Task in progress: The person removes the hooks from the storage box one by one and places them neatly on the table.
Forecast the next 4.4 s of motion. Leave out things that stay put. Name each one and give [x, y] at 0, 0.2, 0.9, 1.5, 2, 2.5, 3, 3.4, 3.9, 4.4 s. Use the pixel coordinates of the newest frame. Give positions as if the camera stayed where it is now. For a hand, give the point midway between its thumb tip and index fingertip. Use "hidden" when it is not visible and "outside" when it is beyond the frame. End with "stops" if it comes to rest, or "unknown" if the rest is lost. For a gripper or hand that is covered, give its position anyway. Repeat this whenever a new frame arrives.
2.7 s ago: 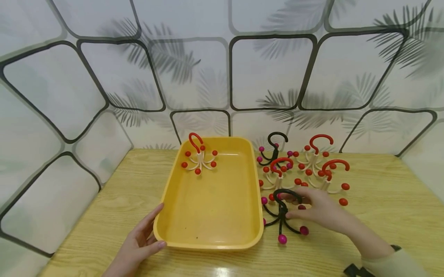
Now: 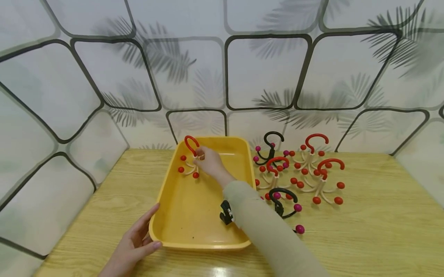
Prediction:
cream multi-prong hanger with red hook and red ball tips: [196, 161] [194, 164] [190, 167] [190, 178] [228, 204] [292, 211] [347, 217] [345, 217] [337, 220] [336, 219]
right hand: [194, 156] [193, 160] [189, 164] [190, 174] [228, 198] [295, 207] [348, 215] [346, 213] [339, 215] [337, 213]

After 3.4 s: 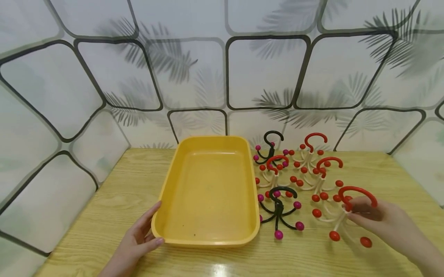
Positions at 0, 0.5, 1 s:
cream multi-prong hanger with red hook and red ball tips: [344, 214] [336, 217] [335, 215]

